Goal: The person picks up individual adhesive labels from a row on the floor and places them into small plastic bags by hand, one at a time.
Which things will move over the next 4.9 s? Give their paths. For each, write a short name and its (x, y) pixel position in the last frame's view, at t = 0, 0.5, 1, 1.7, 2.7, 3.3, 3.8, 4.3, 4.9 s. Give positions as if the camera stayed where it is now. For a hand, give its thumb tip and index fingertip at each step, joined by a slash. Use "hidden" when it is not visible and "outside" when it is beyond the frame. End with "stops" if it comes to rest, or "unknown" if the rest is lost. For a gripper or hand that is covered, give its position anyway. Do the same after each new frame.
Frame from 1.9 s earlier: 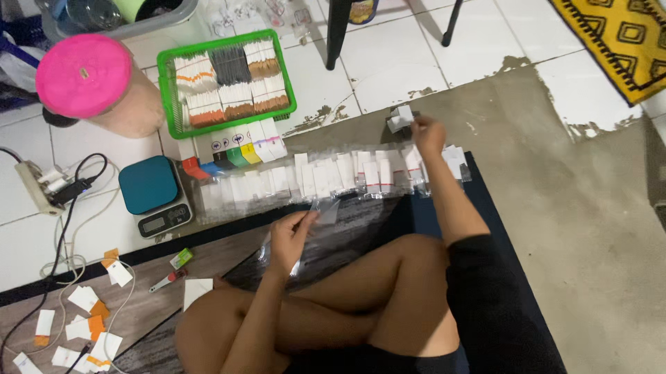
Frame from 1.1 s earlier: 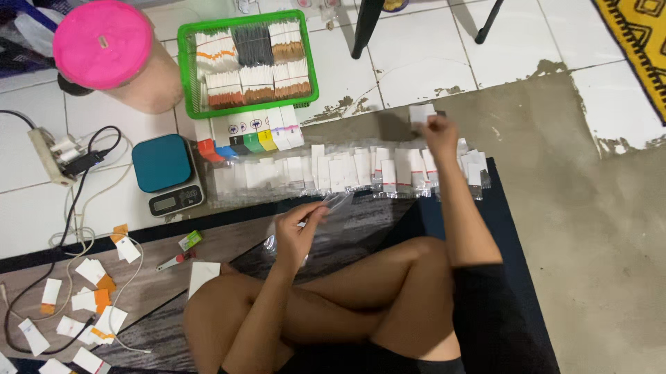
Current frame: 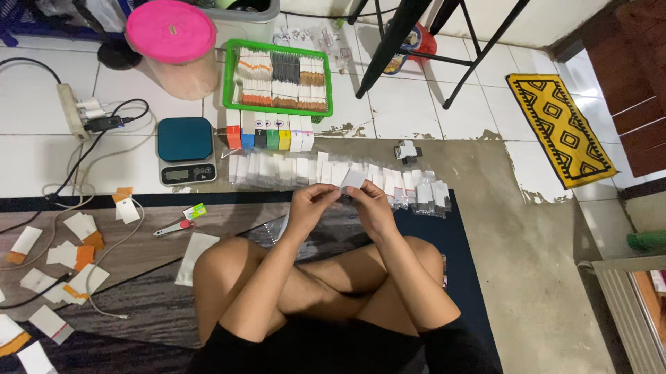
white and black label bundle: (353, 182) (346, 196) (335, 205) (386, 203) (439, 206) stops
small clear plastic bag: (344, 194) (341, 201) (333, 207) (386, 203) (438, 209) stops
small clear plastic bag: hidden hidden hidden hidden (292, 204) (345, 213) (349, 200) (351, 186) (357, 182)
left hand: (341, 193)/(340, 189) (340, 194)/(338, 189) (338, 191)/(335, 186) (331, 210)/(321, 208) (286, 209)/(285, 209) (346, 218)/(345, 208) (346, 203)/(344, 201) (345, 188)/(345, 189) (350, 182)/(352, 179)
right hand: (345, 187)/(346, 187) (351, 190)/(355, 181) (342, 203)/(348, 203) (395, 203)/(397, 201) (439, 205)/(445, 200) (353, 205)/(351, 203) (358, 199)/(356, 198) (415, 158)/(415, 149) (413, 154)/(415, 151)

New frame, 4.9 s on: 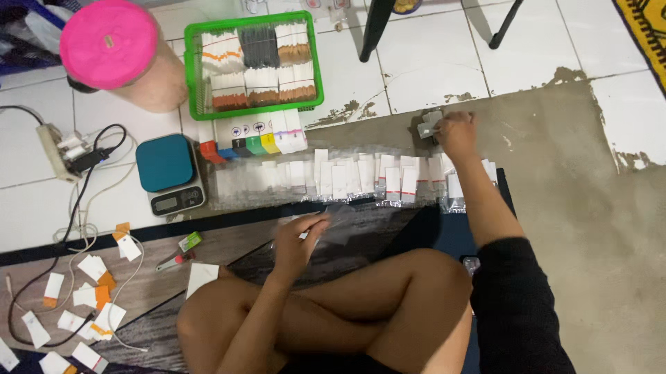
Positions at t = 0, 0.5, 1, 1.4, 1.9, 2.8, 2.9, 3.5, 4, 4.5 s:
white and black label bundle: (437, 127) (354, 211) (323, 233) (308, 253) (305, 256) (384, 232) (433, 214) (486, 192) (481, 201) (481, 201)
small clear plastic bag: (336, 217) (333, 233) (317, 241) (306, 256) (306, 255) (382, 231) (430, 215) (483, 195) (480, 206) (480, 206)
left hand: (325, 219)/(329, 213) (318, 249)/(322, 241) (308, 243)/(308, 237) (306, 243)/(306, 238) (304, 239)/(304, 233) (346, 250)/(343, 235) (332, 241)/(319, 229) (297, 249)/(282, 240) (281, 237)/(282, 241) (281, 226)/(277, 231)
right hand: (437, 132)/(439, 126) (347, 218)/(355, 211) (309, 237)/(314, 234) (314, 254)/(309, 244) (313, 259)/(321, 228) (388, 231)/(392, 232) (440, 214)/(441, 217) (482, 200)/(495, 190) (508, 218)/(518, 214) (471, 261)/(469, 249)

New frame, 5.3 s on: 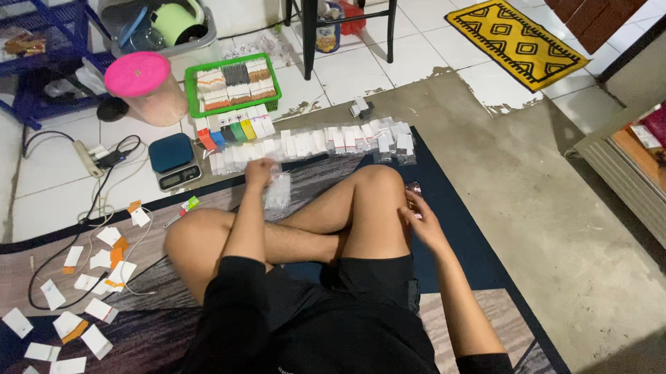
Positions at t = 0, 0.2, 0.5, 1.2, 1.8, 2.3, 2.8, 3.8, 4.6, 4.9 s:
white and black label bundle: hidden hidden hidden hidden hidden hidden (367, 106) (309, 121) (304, 133) (302, 138)
small clear plastic bag: (273, 169) (272, 148) (245, 115) (316, 196) (314, 185) (307, 145) (298, 143) (300, 132) (300, 146) (298, 147)
left hand: (271, 162)/(274, 163) (275, 137)/(273, 139) (239, 110)/(239, 116) (313, 199)/(312, 195) (308, 182)/(310, 183) (298, 139)/(299, 142) (289, 133)/(290, 137) (292, 131)/(295, 129) (297, 141)/(297, 140) (292, 142)/(291, 141)
right hand: (401, 207)/(406, 190) (390, 216)/(407, 189) (354, 161)/(357, 141) (320, 198)/(320, 199) (321, 182)/(321, 178) (352, 124)/(351, 125) (368, 107)/(371, 104) (303, 123)/(307, 121) (298, 133)/(302, 130) (302, 137)/(304, 125)

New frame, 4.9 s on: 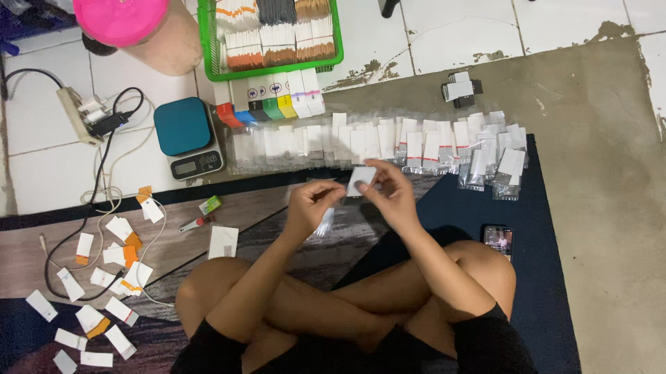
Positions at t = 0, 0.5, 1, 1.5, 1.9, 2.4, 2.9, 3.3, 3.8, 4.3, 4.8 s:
white and black label bundle: (360, 182) (347, 191) (354, 187) (521, 143) (510, 140) (515, 172) stops
small clear plastic bag: (352, 194) (345, 196) (352, 188) (521, 140) (509, 143) (512, 180) stops
white and black label bundle: hidden hidden hidden hidden hidden hidden hidden hidden hidden (466, 90) (433, 140)
small clear plastic bag: hidden hidden hidden hidden (311, 194) (345, 190) (357, 188) (354, 188) (357, 179) stops
left hand: (345, 193)/(343, 187) (338, 182)/(339, 179) (346, 193)/(345, 190) (316, 203)/(299, 197) (308, 198)/(300, 193) (345, 196)/(343, 185) (349, 182)/(349, 183) (350, 186)/(352, 189) (348, 176)/(348, 180) (345, 174)/(348, 171) (349, 182)/(353, 176)
right hand: (361, 185)/(367, 163) (348, 194)/(354, 164) (352, 182)/(352, 179) (527, 136)/(541, 126) (508, 140)/(533, 129) (354, 183)/(353, 180) (360, 178)/(358, 181) (359, 178)/(358, 187) (446, 118)/(437, 112) (466, 95)/(465, 83) (424, 138)/(433, 132)

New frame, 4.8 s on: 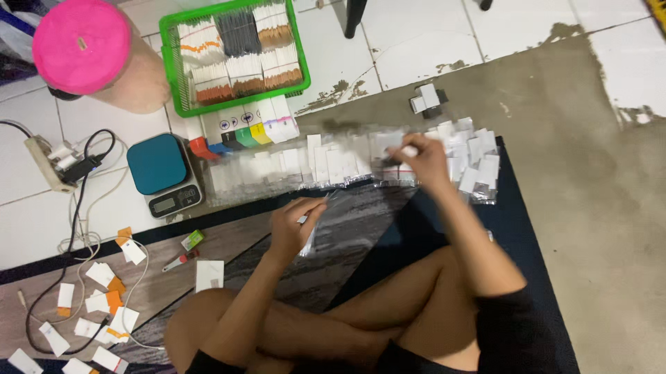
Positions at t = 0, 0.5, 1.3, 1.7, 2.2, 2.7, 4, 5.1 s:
white and black label bundle: (402, 154) (350, 197) (334, 208) (319, 218) (331, 208) (332, 202) (484, 178) (484, 178)
small clear plastic bag: (331, 199) (335, 217) (324, 216) (318, 215) (330, 208) (331, 202) (484, 184) (484, 184)
left hand: (322, 205)/(326, 198) (325, 229)/(328, 224) (319, 211)/(319, 206) (315, 210)/(314, 205) (324, 215)/(322, 208) (318, 205)/(321, 206) (320, 222)/(313, 210) (315, 197)/(312, 197)
right hand: (392, 152)/(400, 146) (347, 209)/(353, 203) (334, 204)/(339, 185) (329, 212)/(329, 207) (336, 196)/(336, 192) (329, 202)/(331, 200) (332, 203)/(334, 201) (359, 166)/(359, 162)

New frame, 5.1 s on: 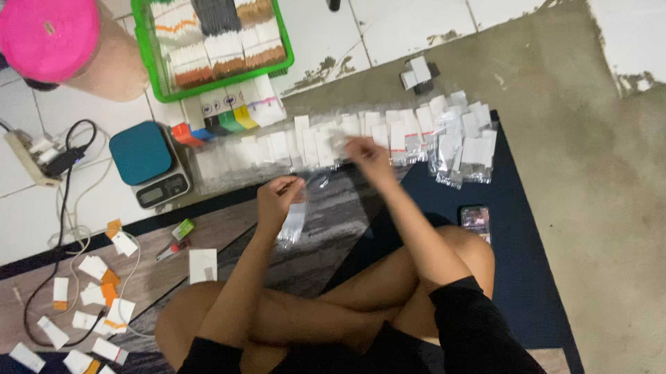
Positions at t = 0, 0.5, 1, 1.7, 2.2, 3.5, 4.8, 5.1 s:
white and black label bundle: hidden (421, 71) (380, 94) (339, 181) (362, 160) (330, 178) (315, 191) (304, 209)
small clear plastic bag: (315, 185) (318, 180) (315, 184) (321, 203) (327, 197) (319, 196) (312, 199) (303, 211)
left hand: (301, 180)/(299, 180) (302, 178)/(304, 177) (301, 183)/(300, 178) (310, 207)/(317, 203) (318, 204)/(313, 200) (316, 199)/(313, 194) (310, 194)/(307, 188) (308, 192)/(304, 188)
right hand: (347, 146)/(346, 142) (422, 75)/(430, 68) (371, 107)/(380, 107) (327, 191)/(336, 185) (354, 166)/(360, 160) (319, 184)/(325, 179) (321, 178)/(320, 171) (312, 187)/(308, 193)

